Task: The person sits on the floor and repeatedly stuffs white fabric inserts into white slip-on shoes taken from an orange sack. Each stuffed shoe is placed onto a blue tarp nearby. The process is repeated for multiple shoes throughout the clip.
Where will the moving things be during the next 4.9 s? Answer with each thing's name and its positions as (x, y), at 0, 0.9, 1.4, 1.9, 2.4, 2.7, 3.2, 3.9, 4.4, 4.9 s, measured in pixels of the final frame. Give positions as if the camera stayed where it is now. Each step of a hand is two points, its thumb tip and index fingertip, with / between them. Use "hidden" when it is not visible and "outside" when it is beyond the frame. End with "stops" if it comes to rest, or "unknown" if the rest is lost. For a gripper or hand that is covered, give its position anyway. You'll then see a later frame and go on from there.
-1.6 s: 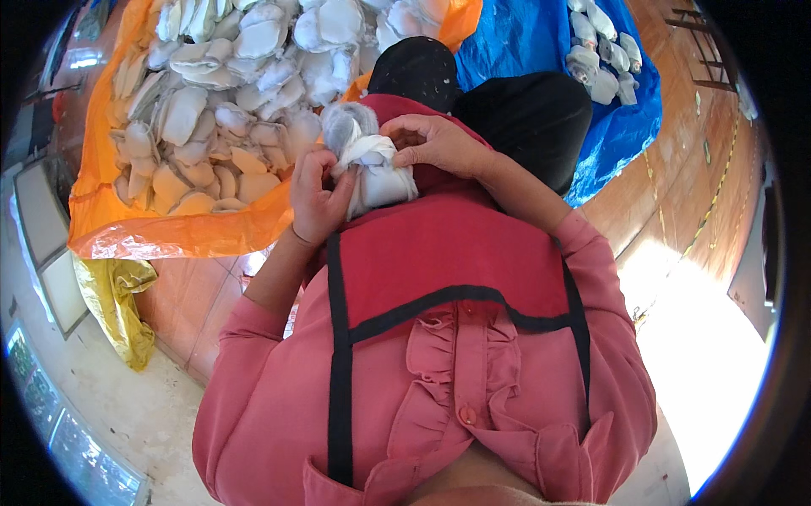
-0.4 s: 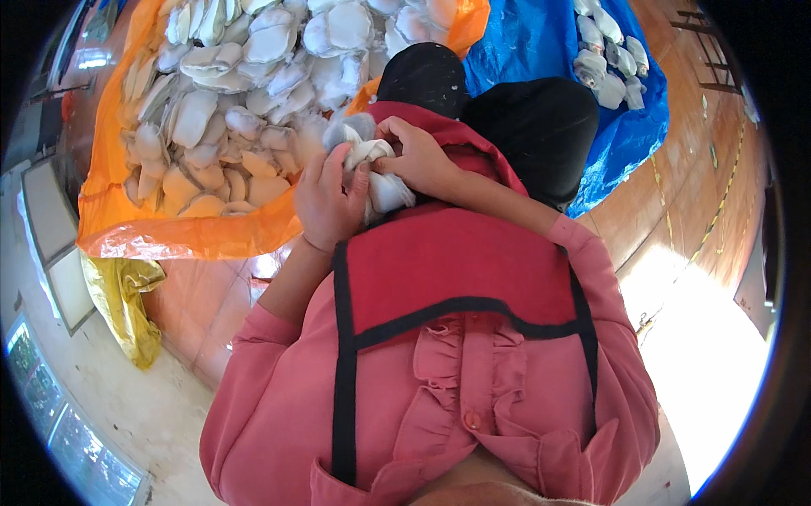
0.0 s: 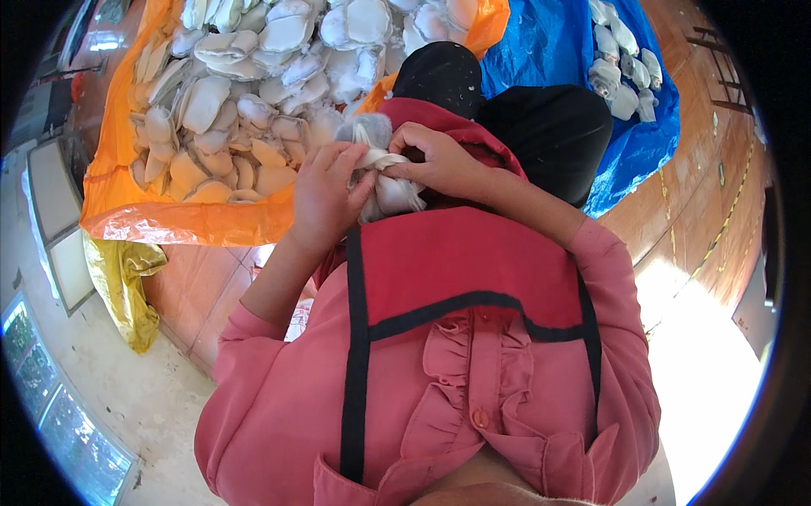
white fabric slip-on shoe: (379, 167) (372, 166) (416, 161) (429, 164) (431, 146) (442, 141) (458, 121) (468, 143) (436, 150) (452, 165)
left hand: (368, 173)/(362, 148) (352, 166)/(346, 157) (383, 146)/(391, 134) (424, 166)/(408, 160) (435, 155)/(414, 132) (442, 161)/(429, 143) (471, 148)/(454, 134) (459, 177)/(459, 164) (424, 137)/(423, 128) (436, 148)/(430, 137)
right hand: (391, 174)/(393, 158) (400, 149)/(387, 121) (401, 131)/(398, 116) (412, 114)/(419, 110) (427, 97)/(439, 91) (434, 97)/(444, 98) (447, 90)/(456, 98) (451, 111)/(448, 111) (461, 152)/(453, 117) (471, 169)/(456, 140)

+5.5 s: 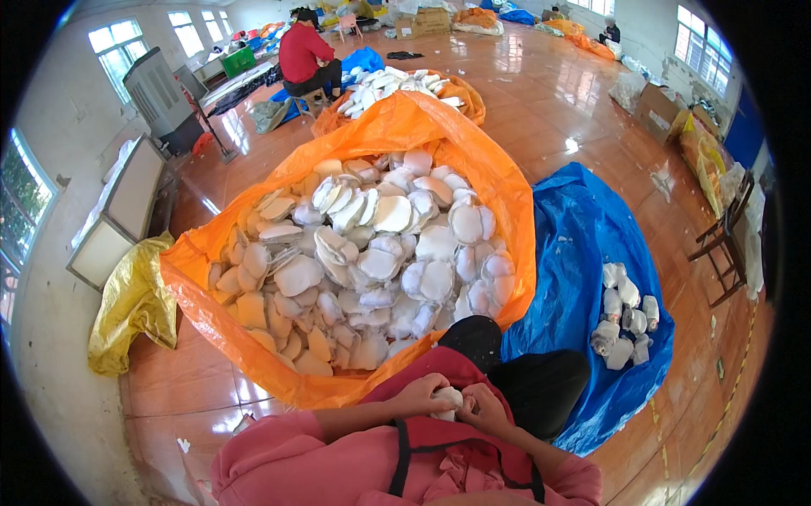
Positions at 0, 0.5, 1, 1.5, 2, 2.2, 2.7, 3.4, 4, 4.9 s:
left hand: (450, 405)/(446, 390) (445, 396)/(446, 383) (455, 400)/(457, 384) (448, 415)/(441, 396) (448, 402)/(438, 384) (443, 399)/(439, 386) (432, 408)/(431, 394) (422, 407)/(425, 399) (422, 410)/(442, 400) (428, 408)/(440, 393)
right hand: (456, 411)/(461, 397) (462, 416)/(464, 392) (470, 411)/(474, 388) (462, 398)/(464, 387) (455, 380)/(460, 373) (455, 380)/(456, 378) (456, 380)/(446, 388) (450, 382)/(442, 397) (464, 409)/(458, 390) (462, 416)/(454, 402)

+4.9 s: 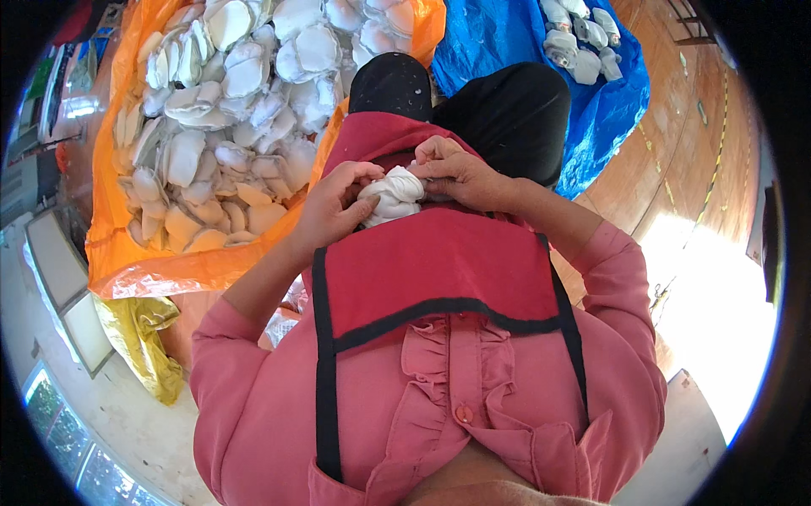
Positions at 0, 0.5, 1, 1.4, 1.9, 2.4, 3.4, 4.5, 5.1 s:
white fabric slip-on shoe: (398, 195) (398, 189) (408, 186) (419, 196) (421, 190) (418, 196) (402, 158) (400, 136) (392, 130)
left hand: (377, 206)/(380, 179) (380, 187)/(373, 176) (393, 213)/(397, 214) (405, 214)/(406, 221) (390, 221)/(397, 210) (399, 212)/(412, 186) (388, 144)/(383, 143) (408, 157)/(397, 125) (398, 161)/(392, 138)
right hand: (427, 192)/(406, 180) (423, 170)/(410, 164) (433, 179)/(415, 159) (447, 201)/(419, 178) (455, 179)/(441, 171) (435, 164)/(428, 163) (426, 168)/(415, 134) (409, 126)/(415, 111) (413, 160)/(401, 144)

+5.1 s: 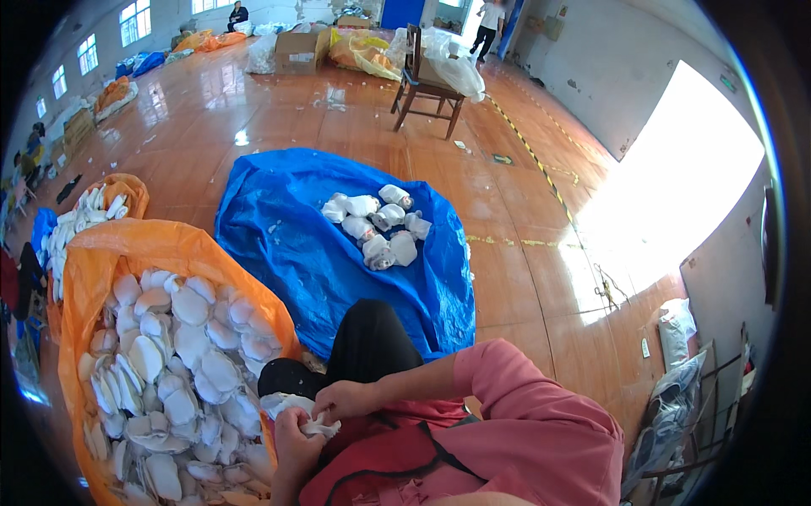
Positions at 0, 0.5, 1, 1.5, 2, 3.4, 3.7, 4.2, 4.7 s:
white fabric slip-on shoe: (302, 415) (300, 415) (327, 428) (340, 431) (318, 431) (319, 426) (320, 435) (318, 437) (325, 441)
left hand: (319, 432)/(305, 421) (322, 430)/(312, 419) (325, 436)/(327, 416) (329, 432)/(326, 415) (309, 421)/(311, 414) (312, 441)/(324, 431) (312, 446)/(326, 441) (316, 447)/(316, 432) (320, 440)/(308, 432)
right hand: (329, 425)/(315, 419) (328, 432)/(323, 421) (346, 419)/(340, 409) (347, 423)/(338, 415) (337, 433)/(324, 412) (335, 412)/(323, 412) (336, 424)/(331, 422) (328, 425)/(333, 418) (332, 426)/(326, 421)

